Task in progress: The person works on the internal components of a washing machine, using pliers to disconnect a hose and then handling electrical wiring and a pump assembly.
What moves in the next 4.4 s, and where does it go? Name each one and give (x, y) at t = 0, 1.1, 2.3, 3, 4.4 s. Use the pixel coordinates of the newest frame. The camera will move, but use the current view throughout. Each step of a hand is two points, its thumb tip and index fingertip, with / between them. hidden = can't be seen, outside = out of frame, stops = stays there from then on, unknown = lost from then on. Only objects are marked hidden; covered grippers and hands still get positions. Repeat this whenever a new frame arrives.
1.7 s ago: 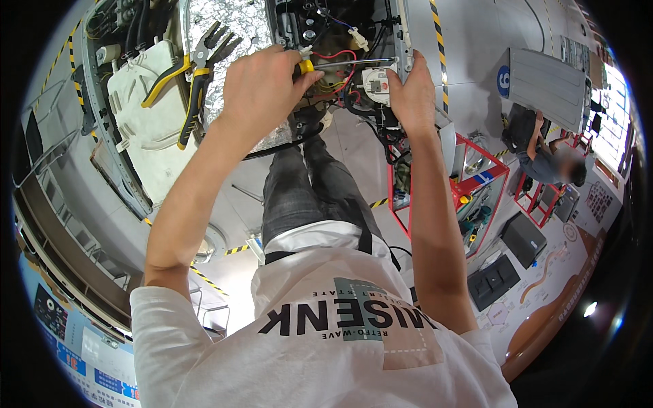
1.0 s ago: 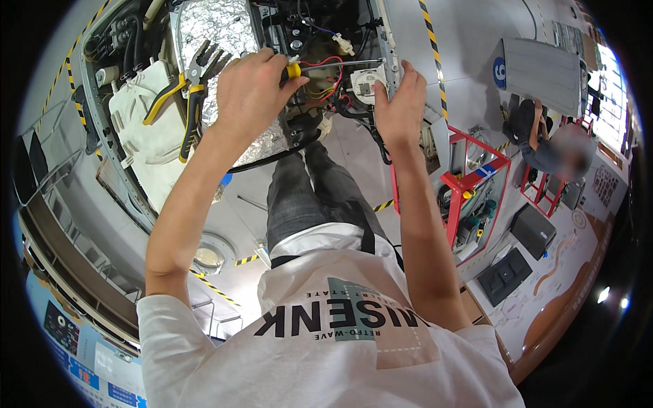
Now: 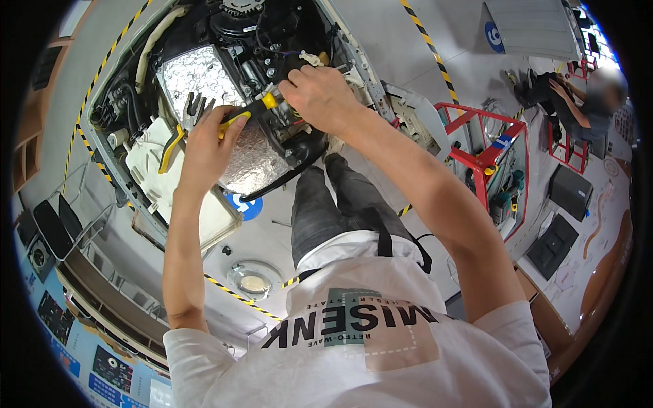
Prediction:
yellow and black screwdriver: (269, 101) (265, 89) (264, 87) (270, 96) (267, 97)
left hand: (246, 127)/(232, 111) (253, 103)/(241, 90) (256, 98)/(247, 87) (257, 112)/(266, 99) (252, 115)/(244, 98)
right hand: (295, 96)/(296, 93) (343, 108)/(378, 68) (341, 104)/(380, 64) (338, 106)/(378, 65) (335, 107)/(377, 64)

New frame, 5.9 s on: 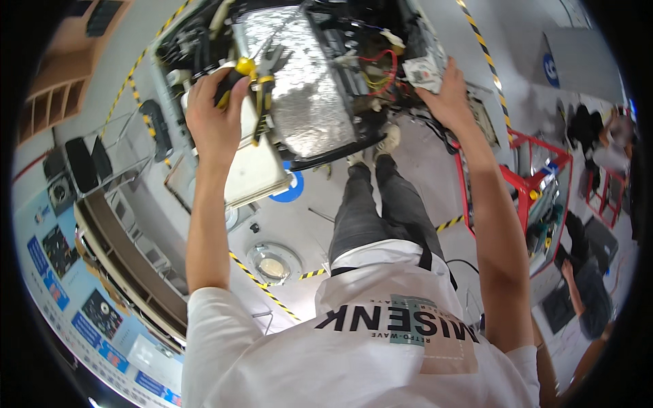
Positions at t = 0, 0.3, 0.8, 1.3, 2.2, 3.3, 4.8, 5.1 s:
yellow and black screwdriver: (245, 66) (189, 112) (211, 104) (207, 109) stops
black hose with yellow foam sleeve: hidden hidden hidden hidden hidden hidden (414, 79) (415, 103)
left hand: (248, 83)/(232, 74) (191, 118)/(188, 122) (215, 109)/(202, 112) (310, 160)/(291, 141) (347, 244)/(342, 237) (347, 256)/(342, 250) (359, 254)/(354, 249) (379, 205)/(373, 193)
right hand: (419, 88)/(451, 57) (424, 85)/(454, 57) (459, 124)/(463, 110) (415, 162)/(420, 159) (390, 125)/(393, 130) (422, 126)/(425, 124) (404, 81)/(412, 72) (408, 107)/(410, 104)

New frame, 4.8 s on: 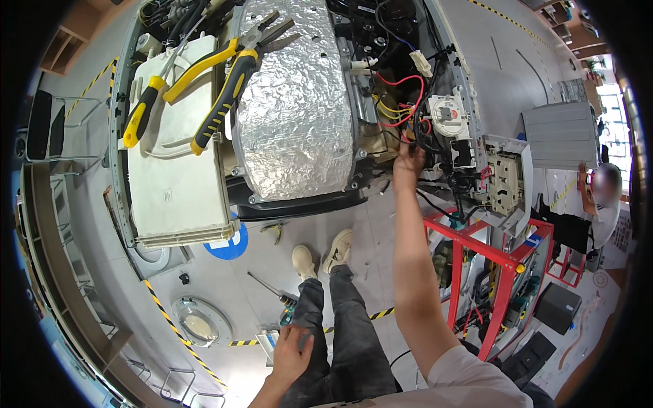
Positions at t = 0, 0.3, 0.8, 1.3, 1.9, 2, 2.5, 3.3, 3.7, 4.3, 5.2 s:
black hose with yellow foam sleeve: (408, 137) (404, 166) (412, 160) (397, 162) (406, 146) (407, 149) (412, 146) hidden hidden hidden (415, 178)
left hand: (312, 340)/(306, 333) (351, 284)/(345, 268) (422, 155)/(416, 154) (405, 164)/(399, 174) (411, 147)/(410, 141) (411, 150)/(410, 140) (421, 146)/(420, 137) (411, 144)/(410, 133) (416, 143)/(413, 129) (418, 137)/(416, 121) (428, 179)/(425, 168)
right hand: (397, 138)/(407, 129) (395, 169)/(396, 167) (369, 195)/(378, 181) (406, 232)/(405, 223) (457, 132)/(453, 115) (447, 128)/(440, 114) (437, 120)/(429, 114) (450, 127)/(434, 107) (452, 125)/(435, 101) (452, 119)/(439, 102) (446, 174)/(437, 156)

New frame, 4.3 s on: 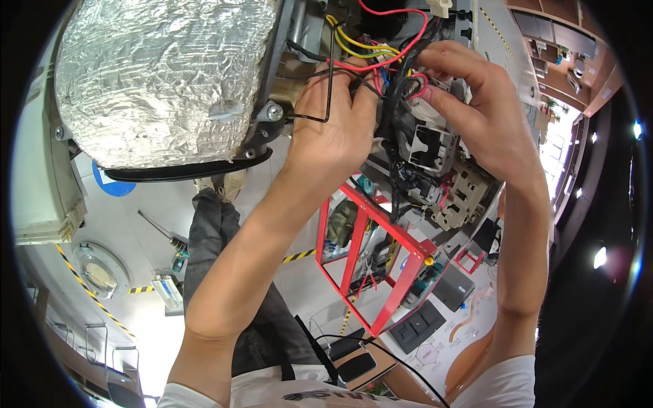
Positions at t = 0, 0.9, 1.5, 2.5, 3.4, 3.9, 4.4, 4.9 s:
yellow and black pliers: hidden hidden hidden hidden outside outside (365, 267) (324, 204)
black hose with yellow foam sleeve: hidden (349, 158) (342, 165) (352, 152) (345, 158) (340, 148) (328, 141) (303, 149)
left hand: (371, 101)/(377, 79) (366, 163)/(366, 146) (359, 170)/(362, 157) (374, 157)/(373, 148) (363, 167)/(359, 157) (348, 152)/(346, 142) (326, 149)/(333, 151) (302, 137)/(313, 142)
right hand: (434, 98)/(422, 68) (399, 169)/(396, 141) (391, 170)/(385, 153) (321, 136)/(344, 78) unknown

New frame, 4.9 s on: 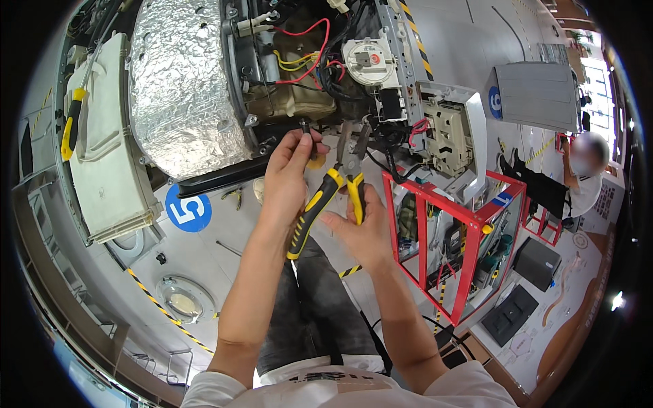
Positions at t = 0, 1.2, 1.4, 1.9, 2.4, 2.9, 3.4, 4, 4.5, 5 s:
yellow and black pliers: (343, 183) (391, 200) (395, 195) (394, 194) (396, 195) (399, 194) (423, 206) (448, 36) (420, 15) (405, 22)
black hose with yellow foam sleeve: (310, 143) (339, 141) (342, 143) (343, 144) (344, 144) (338, 148) (334, 114) hidden hidden hidden
left hand: (306, 134)/(318, 136) (343, 157)/(341, 144) (346, 158)/(345, 145) (348, 159)/(345, 146) (346, 159)/(346, 147) (349, 156)/(349, 160) (329, 114)/(341, 114) (326, 82)/(328, 86) (332, 92)/(334, 97) (323, 102)/(326, 106)
right hand: (320, 219)/(346, 198) (387, 221)/(398, 210) (393, 215)/(402, 200) (394, 212)/(401, 194) (397, 211)/(402, 197) (410, 211)/(406, 195) (413, 225)/(431, 206) (438, 61)/(450, 52) (416, 44)/(433, 31) (405, 61)/(407, 9)

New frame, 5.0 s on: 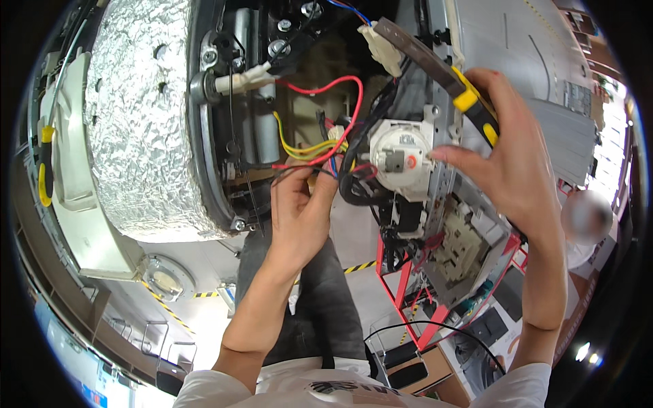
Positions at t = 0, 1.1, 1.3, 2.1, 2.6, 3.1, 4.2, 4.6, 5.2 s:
yellow and black pliers: (466, 100) (461, 143) (462, 144) (472, 135) (577, 228) (394, 291) (340, 247) (351, 265) (335, 236)
left hand: (334, 166)/(336, 166) (330, 199)/(344, 175) (330, 207)/(350, 174) (341, 192)/(339, 170) (347, 179)/(349, 170) (350, 157)/(359, 149) (328, 155)/(353, 149) (336, 158)/(349, 183) (292, 147)/(318, 127)
right hand: (446, 149)/(472, 78) (446, 180)/(456, 92) (453, 178)/(451, 89) (445, 166)/(454, 80) (548, 270)/(567, 189) (379, 314)/(395, 275) (350, 269)/(313, 238) (362, 267)/(327, 227) (355, 253)/(301, 232)

